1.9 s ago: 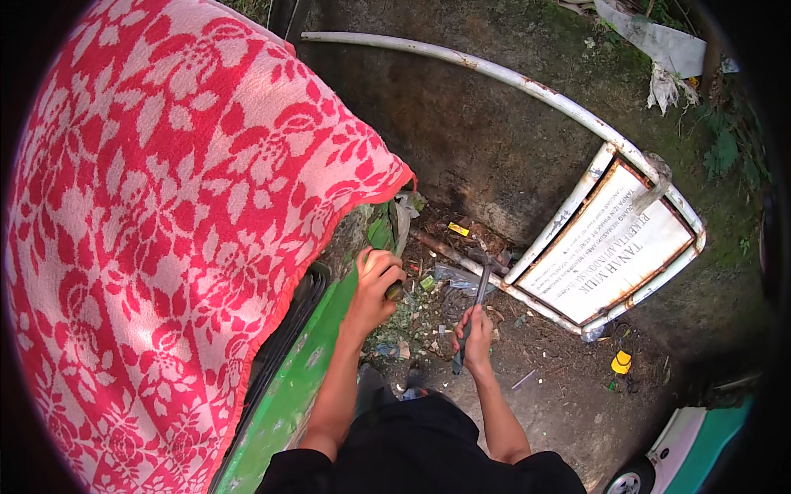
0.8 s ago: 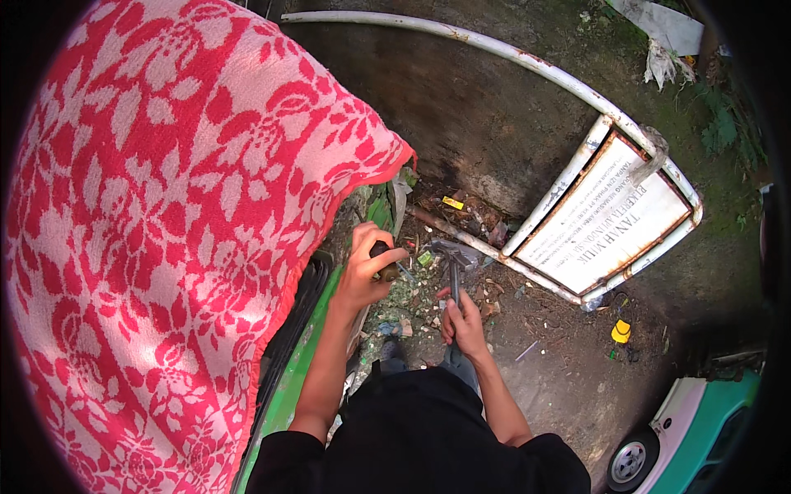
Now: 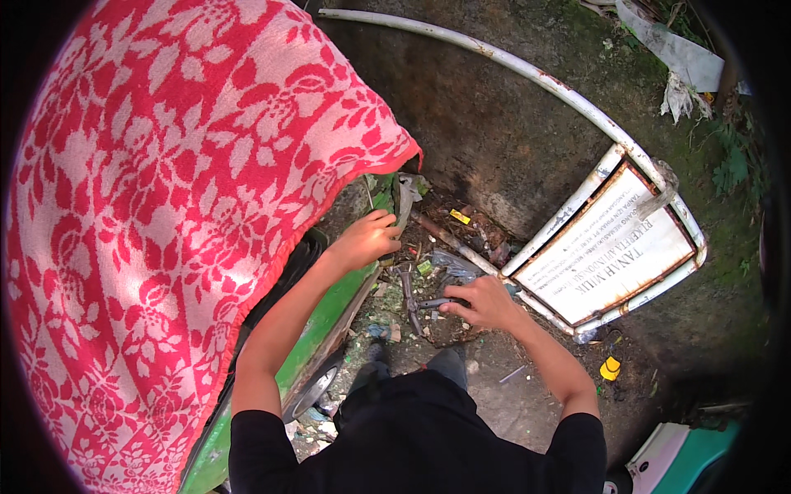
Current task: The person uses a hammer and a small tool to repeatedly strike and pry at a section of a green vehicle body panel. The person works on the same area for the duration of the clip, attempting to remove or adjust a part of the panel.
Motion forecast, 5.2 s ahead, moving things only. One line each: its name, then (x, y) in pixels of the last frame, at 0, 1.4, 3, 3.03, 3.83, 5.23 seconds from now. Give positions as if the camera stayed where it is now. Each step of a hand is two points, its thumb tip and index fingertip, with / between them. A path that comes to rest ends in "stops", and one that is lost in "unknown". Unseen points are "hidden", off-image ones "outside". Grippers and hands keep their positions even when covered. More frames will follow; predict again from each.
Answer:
metal hammer with blue-grey grip: (442, 301) (426, 293) (428, 283) (428, 281) (439, 313) (439, 318)
right hand: (442, 309)/(450, 299) (419, 307)/(434, 297) (424, 295)/(441, 289) (424, 301)/(440, 295) (439, 311)/(449, 304) (451, 317)/(439, 313)

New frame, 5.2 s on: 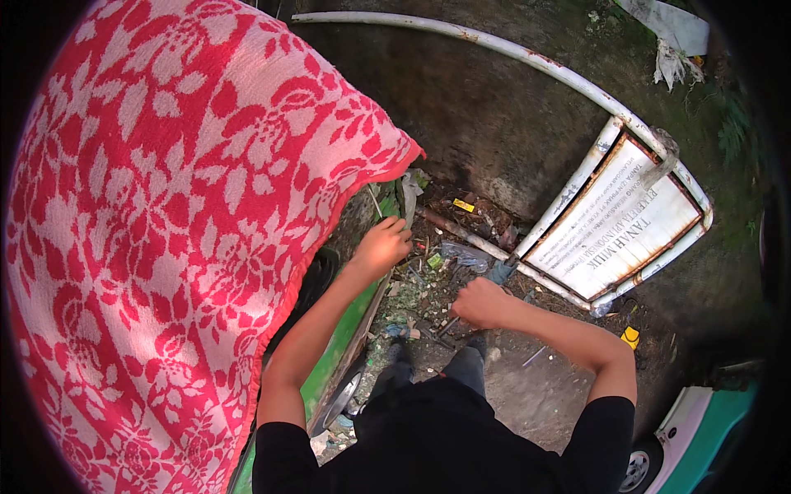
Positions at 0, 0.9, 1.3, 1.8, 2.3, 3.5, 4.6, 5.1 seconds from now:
metal hammer with blue-grey grip: (460, 316) (461, 310) (465, 322) (455, 288) (451, 306) (462, 281) (460, 327) (473, 328)
right hand: (472, 314)/(459, 311) (472, 309)/(471, 307) (471, 313)/(470, 309) (466, 293)/(466, 290) (465, 307)/(466, 303) (468, 289)/(459, 276) (458, 331)/(458, 326) (471, 331)/(467, 331)

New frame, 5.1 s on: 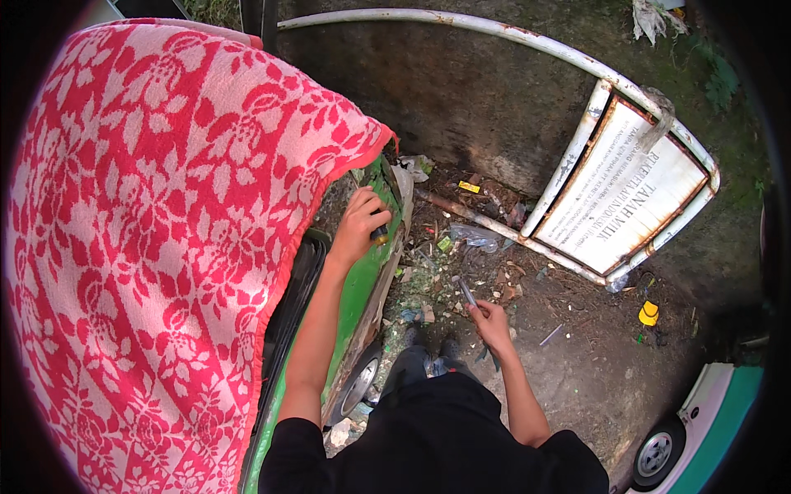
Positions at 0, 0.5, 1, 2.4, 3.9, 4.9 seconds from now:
metal hammer with blue-grey grip: (473, 304) (469, 287) (443, 280) (441, 256) (435, 264) (464, 235)
screwdriver with dark yellowish handle: (373, 222) (367, 229) (315, 205) (377, 213) (374, 181) (397, 185)
left hand: (382, 229)/(382, 219) (372, 238)/(374, 224) (326, 212)/(328, 198) (390, 216)/(386, 208) (377, 184)/(373, 174) (403, 188)/(400, 176)
right hand: (470, 307)/(467, 307) (466, 288)/(460, 296) (438, 279)/(433, 287) (442, 260)/(429, 269) (413, 260)/(423, 254) (463, 241)/(448, 261)

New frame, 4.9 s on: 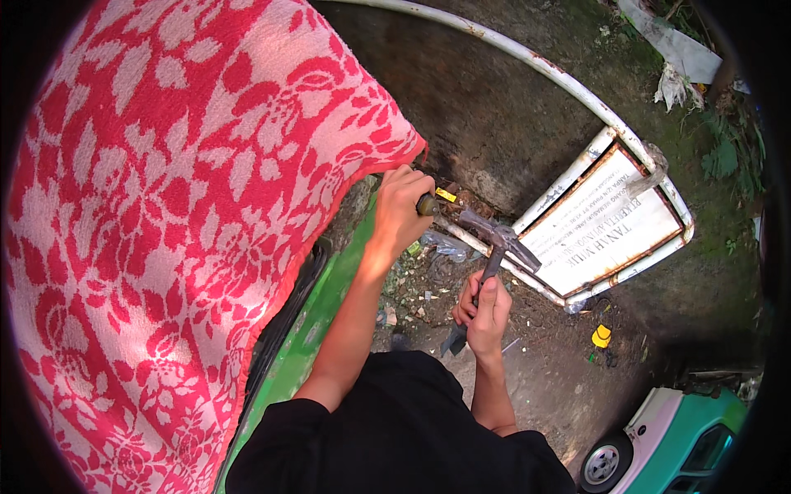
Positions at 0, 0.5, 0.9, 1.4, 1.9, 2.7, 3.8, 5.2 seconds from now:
metal hammer with blue-grey grip: (491, 269) (569, 306) (581, 285) (554, 268) (534, 237) (511, 246) (484, 290) (481, 313)
screwdriver with dark yellowish handle: (419, 201) (423, 187) (425, 185) (419, 182) (426, 178) (420, 187) (404, 225) (396, 229)
left hand: (424, 205)/(426, 194) (429, 196)/(427, 183) (429, 192)/(429, 181) (422, 189)/(423, 176) (428, 185)/(429, 173) (424, 195)/(423, 183) (417, 217)/(412, 216) (403, 216)/(403, 220)
right hand: (493, 276)/(468, 291) (545, 287)/(510, 285) (590, 295)/(548, 299) (569, 287)/(526, 293) (535, 243)/(507, 258) (521, 251)/(488, 267) (459, 301)/(454, 305) (453, 322)/(454, 315)

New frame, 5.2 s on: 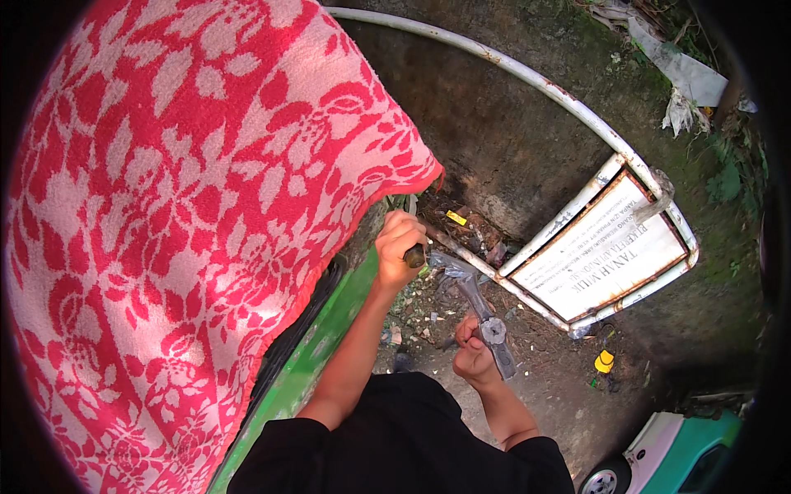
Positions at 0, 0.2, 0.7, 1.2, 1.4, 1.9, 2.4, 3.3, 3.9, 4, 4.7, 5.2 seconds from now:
metal hammer with blue-grey grip: (488, 333) (477, 325) (479, 333) (457, 362) (427, 298) (451, 311) (451, 308) (488, 329) (486, 330) (492, 343) (482, 315) (488, 320)
screwdriver with dark yellowish handle: (410, 249) (410, 248) (409, 245) (402, 247) (392, 243) (413, 251) stops
left hand: (418, 237)/(418, 241) (417, 236)/(417, 240) (421, 238)/(418, 237) (414, 238)/(410, 240) (411, 244)/(406, 242) (427, 251)/(423, 245) (434, 250)/(426, 243) (421, 237)/(421, 239) (429, 248)/(425, 246) (428, 250)/(424, 246) (426, 243)/(425, 240) (425, 240)/(425, 240)
right hand: (461, 341)/(462, 334) (454, 337)/(455, 334) (452, 337)/(458, 336) (439, 338)/(445, 331) (430, 315)/(438, 318) (448, 326)/(449, 332) (446, 329)/(446, 328) (464, 331)/(466, 336) (462, 341)/(467, 339) (462, 343)/(468, 343) (460, 326)/(455, 331) (459, 331)/(461, 335)

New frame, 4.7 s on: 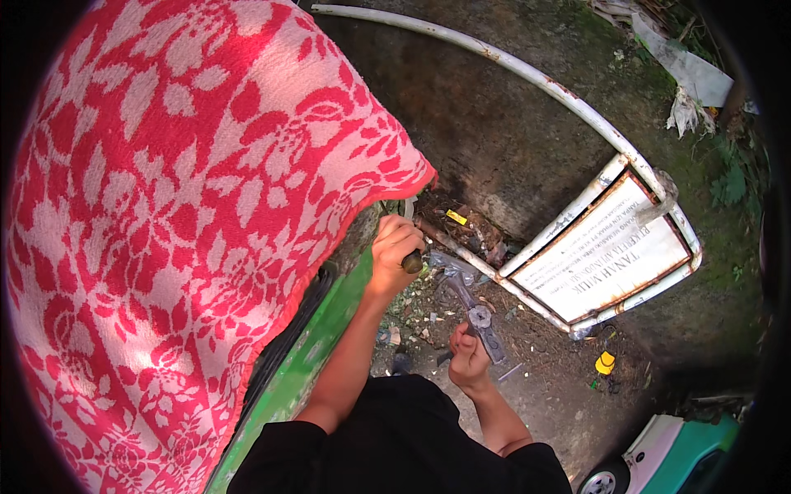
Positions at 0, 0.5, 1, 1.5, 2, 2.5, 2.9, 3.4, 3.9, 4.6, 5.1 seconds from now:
metal hammer with blue-grey grip: (476, 324) (481, 329) (488, 338) (493, 334) (485, 329) (509, 330) (472, 310) (475, 332) (488, 344) (436, 347) (454, 326)
right hand: (453, 334)/(448, 340) (451, 340)/(454, 343) (454, 342)/(462, 338) (465, 336)/(469, 335) (458, 340)/(461, 343) (474, 334)/(477, 343) (451, 321)/(453, 326) (452, 341)/(458, 341) (457, 347)/(457, 337) (431, 337)/(437, 333) (443, 336)/(447, 337)

